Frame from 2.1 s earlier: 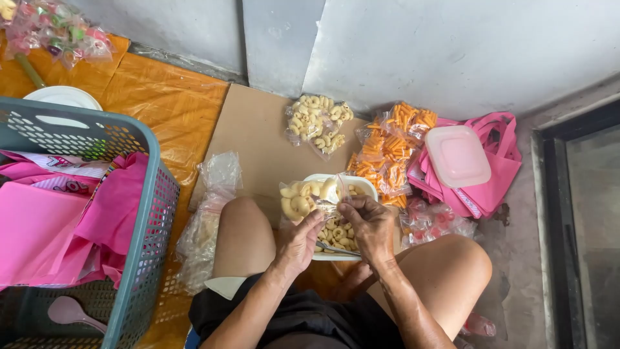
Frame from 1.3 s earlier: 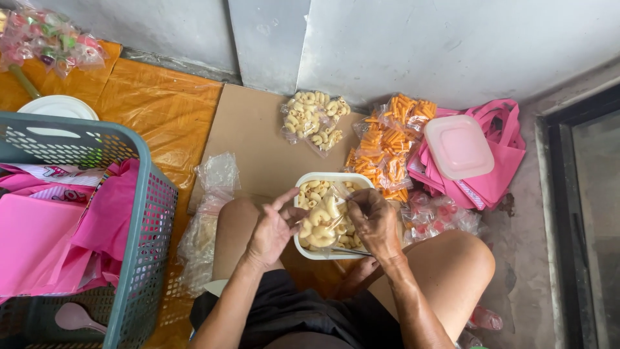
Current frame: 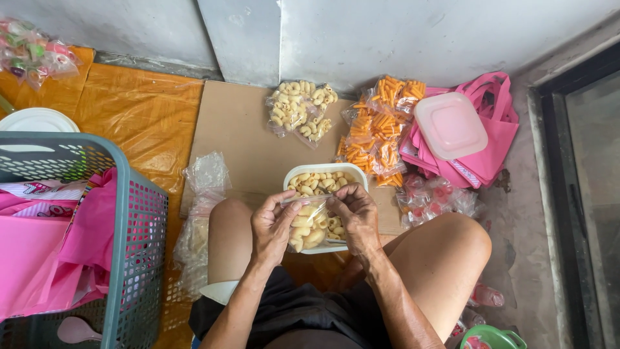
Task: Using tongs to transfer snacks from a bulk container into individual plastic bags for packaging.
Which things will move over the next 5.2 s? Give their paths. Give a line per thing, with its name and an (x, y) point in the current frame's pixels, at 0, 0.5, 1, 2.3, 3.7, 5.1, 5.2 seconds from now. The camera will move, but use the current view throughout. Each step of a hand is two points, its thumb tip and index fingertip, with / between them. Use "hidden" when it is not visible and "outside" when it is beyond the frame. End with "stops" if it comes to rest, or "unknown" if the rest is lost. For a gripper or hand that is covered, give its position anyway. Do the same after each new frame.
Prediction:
clear plastic snack bag: (308, 224) (311, 223) (312, 220) (312, 225) (320, 224) (328, 221) (328, 221)
left hand: (298, 203)/(294, 188) (300, 201)/(298, 189) (305, 204)/(295, 186) (308, 213)/(298, 201) (320, 214)/(308, 201) (315, 227)/(308, 215) (312, 229)/(306, 217)
right hand: (328, 200)/(336, 196) (331, 195)/(339, 191) (325, 196)/(336, 192) (318, 217)/(324, 207) (330, 204)/(336, 195) (344, 198)/(350, 200) (345, 197)/(352, 199)

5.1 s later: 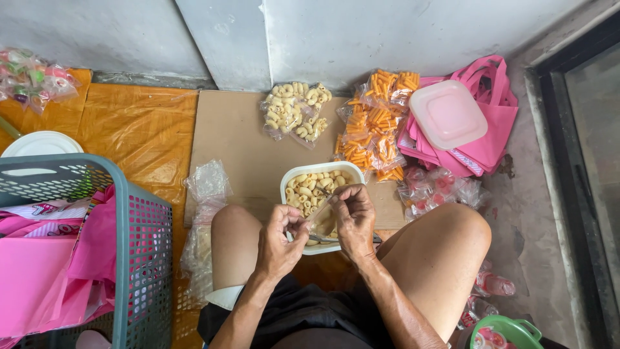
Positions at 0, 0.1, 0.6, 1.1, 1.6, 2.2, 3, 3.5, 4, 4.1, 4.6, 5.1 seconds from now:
clear plastic snack bag: (321, 221) (321, 221) (300, 231) (294, 228) (295, 230) (290, 250) hidden hidden hidden hidden hidden hidden
clear plastic snack bag: hidden hidden hidden hidden hidden hidden hidden hidden (203, 230) (200, 229) (200, 236) (199, 246)
left hand: (308, 227)/(300, 216) (306, 230)/(299, 219) (289, 214)/(278, 199) (278, 208)/(269, 202) (277, 207)/(264, 201) (291, 215)/(281, 202) (196, 226)/(190, 227) (213, 238)/(190, 234) (187, 245)/(187, 237) (186, 244)/(185, 238) (193, 248)/(192, 245) (188, 247)/(194, 237)
right hand: (335, 196)/(341, 198) (336, 196)/(343, 197) (304, 220)/(311, 208) (307, 223)/(312, 219) (319, 213)/(327, 212) (307, 224)/(306, 235) (316, 199)/(318, 195) (305, 223)/(312, 211) (298, 232)/(305, 216) (297, 232)/(306, 218) (288, 239)/(296, 221) (261, 244)/(262, 227)

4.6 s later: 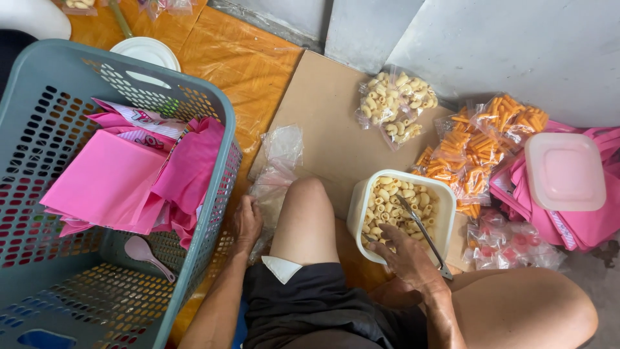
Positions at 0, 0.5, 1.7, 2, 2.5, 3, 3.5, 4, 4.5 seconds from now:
clear plastic snack bag: (264, 196) (286, 217) (353, 182) (347, 184) (340, 182) (335, 183) (328, 186) (362, 201) (337, 205)
metal tongs: (422, 234) (422, 234) (408, 235) (425, 233) (383, 235) (383, 235) (379, 236) (380, 220) (367, 241)
left hand: (255, 205)/(255, 202) (276, 214)/(283, 206) (377, 203)/(373, 196) (358, 184)/(354, 190) (348, 186)/(345, 184) (350, 189)/(345, 195) (336, 188)/(342, 191) (387, 222)/(373, 212) (336, 191)/(347, 184)
right hand: (371, 243)/(378, 227) (358, 244)/(363, 227) (416, 264)/(421, 253) (437, 265)/(440, 249) (403, 267)/(394, 255) (397, 265)/(397, 240) (398, 268)/(390, 250) (388, 250)/(393, 229) (374, 268)/(372, 242)

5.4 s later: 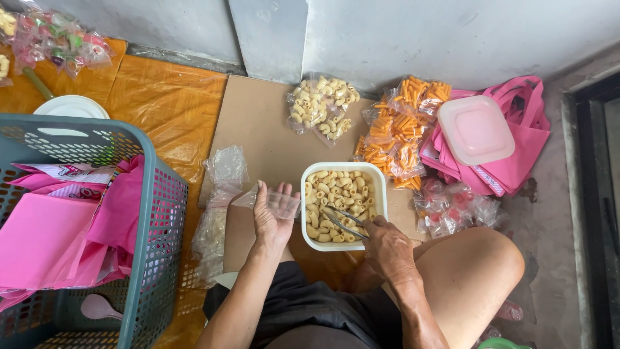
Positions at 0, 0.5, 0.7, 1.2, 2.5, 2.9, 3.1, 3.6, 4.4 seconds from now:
clear plastic snack bag: (269, 202) (273, 203) (282, 201) (264, 196) (275, 203) (278, 204) (261, 199) (264, 205) (270, 206)
metal tongs: (345, 223) (313, 220) (309, 217) (345, 231) (307, 229) (306, 230) (336, 237) (329, 235) (313, 233)
left hand: (259, 180)/(271, 187) (272, 184)/(282, 187) (284, 190)/(291, 189) (262, 186)/(262, 187) (267, 195)/(283, 187) (278, 199)/(286, 187) (264, 197)/(264, 193) (272, 203)/(273, 196) (278, 200)/(283, 195)
right hand: (366, 245)/(362, 227) (333, 238)/(331, 218) (330, 236)/(329, 210) (367, 250)/(358, 223) (326, 253)/(325, 221) (324, 253)/(324, 223) (356, 268)/(357, 235) (348, 253)/(344, 238) (332, 261)/(336, 236)

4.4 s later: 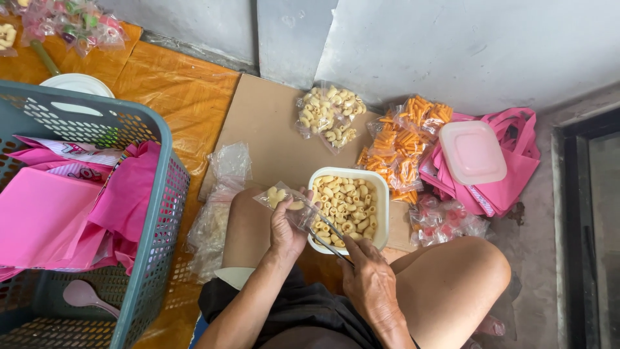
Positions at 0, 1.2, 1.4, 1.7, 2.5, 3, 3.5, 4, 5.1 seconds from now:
clear plastic snack bag: (284, 203) (276, 202) (272, 200) (283, 196) (269, 193) (277, 192) (290, 193) (289, 198) (276, 195)
metal tongs: (325, 233) (333, 215) (344, 223) (329, 229) (346, 228) (335, 230) (324, 225) (325, 237) (337, 212)
left hand: (293, 197)/(297, 193) (282, 196)/(285, 193) (277, 193)/(281, 188) (293, 196)/(293, 184) (281, 192)/(281, 187) (291, 196)/(287, 184) (299, 195)/(310, 185) (295, 196)/(300, 192) (284, 194)/(287, 185)
right hand: (342, 262)/(347, 237) (356, 237)/(346, 221) (374, 240)/(359, 227) (347, 256)/(351, 234) (357, 251)/(361, 227) (348, 247)/(348, 236) (339, 252)/(346, 224) (336, 259)/(338, 236) (344, 235)/(350, 218)

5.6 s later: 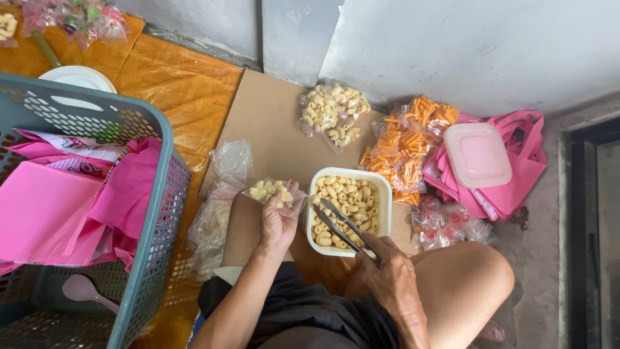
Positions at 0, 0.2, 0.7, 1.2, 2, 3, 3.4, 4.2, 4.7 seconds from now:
metal tongs: (345, 229) (329, 231) (326, 233) (326, 231) (330, 236) (328, 233) (326, 231) (351, 244) (352, 239)
left hand: (281, 190)/(287, 181) (293, 192)/(300, 184) (293, 193)/(301, 184) (294, 195)/(306, 185) (292, 198)/(298, 182) (297, 199)/(302, 186) (296, 198)/(300, 184) (291, 199)/(291, 182) (288, 199)/(288, 183)
right hand: (360, 255)/(364, 234) (342, 257)/(345, 233) (339, 261)/(344, 236) (337, 258)/(343, 234) (341, 265)/(349, 241) (340, 257)/(342, 236) (339, 256)/(343, 234) (377, 264)/(370, 250) (376, 251)/(368, 242)

